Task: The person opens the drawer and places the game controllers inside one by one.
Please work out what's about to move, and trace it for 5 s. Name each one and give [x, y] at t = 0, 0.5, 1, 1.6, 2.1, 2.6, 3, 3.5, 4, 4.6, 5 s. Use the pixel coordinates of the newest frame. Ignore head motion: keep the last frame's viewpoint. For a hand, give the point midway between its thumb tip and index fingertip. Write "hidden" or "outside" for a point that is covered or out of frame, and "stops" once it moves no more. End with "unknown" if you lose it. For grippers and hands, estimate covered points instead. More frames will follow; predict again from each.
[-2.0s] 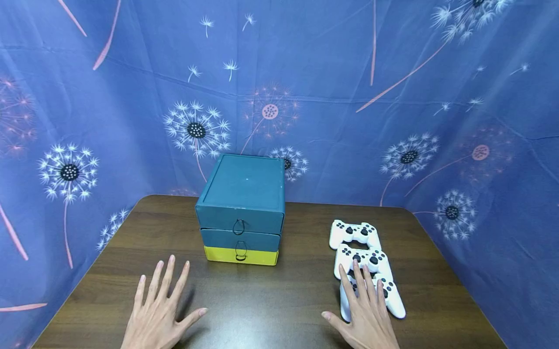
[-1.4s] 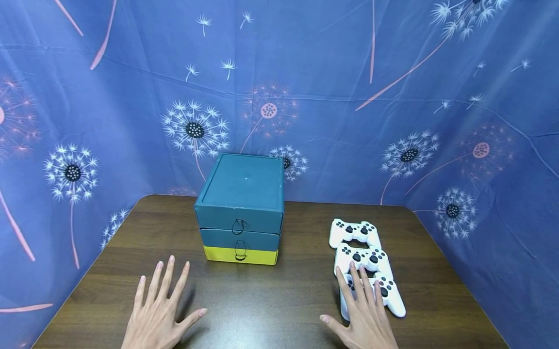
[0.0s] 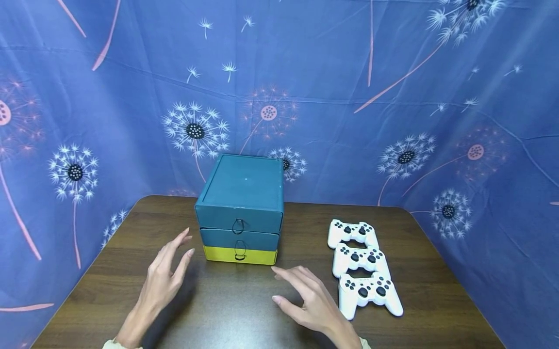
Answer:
teal plastic drawer: [238, 220] [238, 220] [238, 220] [238, 220] [238, 220] [239, 220] [239, 221] [239, 224] [238, 228] [236, 235] [234, 242]
left hand: [191, 242] [191, 222] [194, 213] stops
right hand: [278, 285] [268, 267] [262, 256] [254, 248] [245, 237] [236, 230] [235, 230] [235, 234] [235, 241] [234, 251] [233, 260]

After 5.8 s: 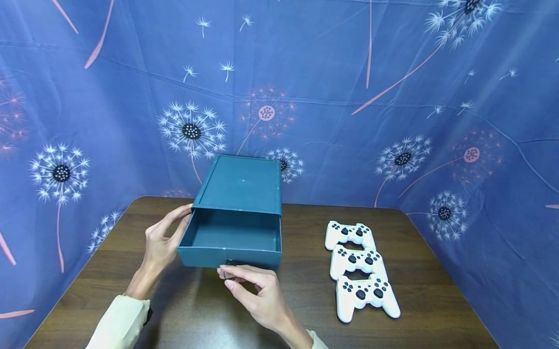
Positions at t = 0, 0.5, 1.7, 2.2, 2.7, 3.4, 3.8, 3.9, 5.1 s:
teal plastic drawer: [230, 257] [228, 262] [226, 270] stops
right hand: [228, 279] [227, 286] [224, 296] [224, 298] [240, 304] [279, 309] [290, 299] [294, 296] [356, 254]

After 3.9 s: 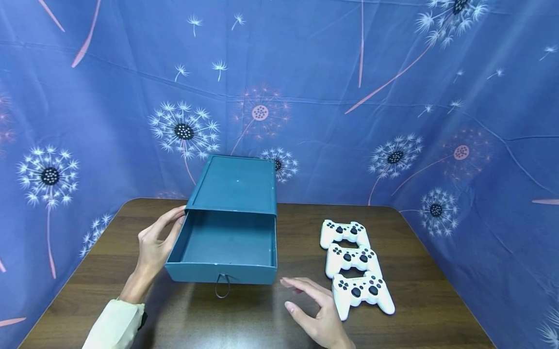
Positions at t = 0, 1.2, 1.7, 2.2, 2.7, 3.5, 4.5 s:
right hand: [290, 295] [351, 252] [363, 247] [370, 245] [374, 241] stops

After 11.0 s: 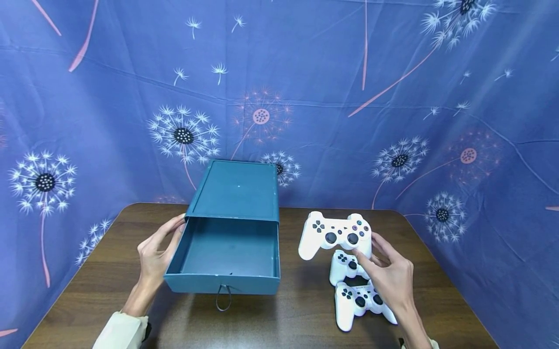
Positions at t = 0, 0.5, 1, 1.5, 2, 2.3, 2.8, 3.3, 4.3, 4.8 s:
white game controller: [339, 232] [330, 232] [316, 231] [298, 233] [276, 239] [268, 240] [258, 240] [250, 239] [244, 243] [240, 245]
right hand: [370, 244] [363, 243] [351, 243] [335, 245] [313, 247] [305, 248] [295, 248] [290, 248] [277, 248] [271, 250]

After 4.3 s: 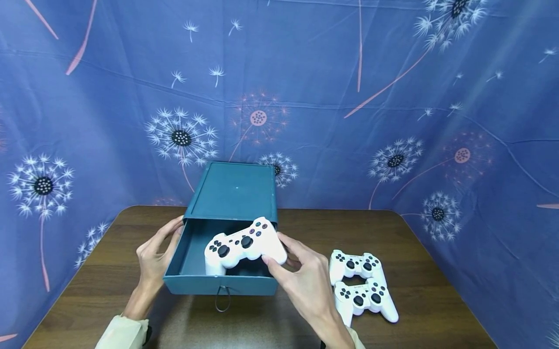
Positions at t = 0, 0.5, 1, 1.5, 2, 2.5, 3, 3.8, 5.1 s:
teal plastic drawer: [221, 285] [221, 285] [221, 285] [221, 285] [221, 285] [221, 285] [221, 284] [222, 280] [223, 264]
white game controller: [243, 243] [239, 246] [231, 253] [231, 248] stops
right hand: [275, 248] [270, 250] [269, 251] [273, 255] [247, 302] [227, 310] [217, 310] [217, 305] [218, 286]

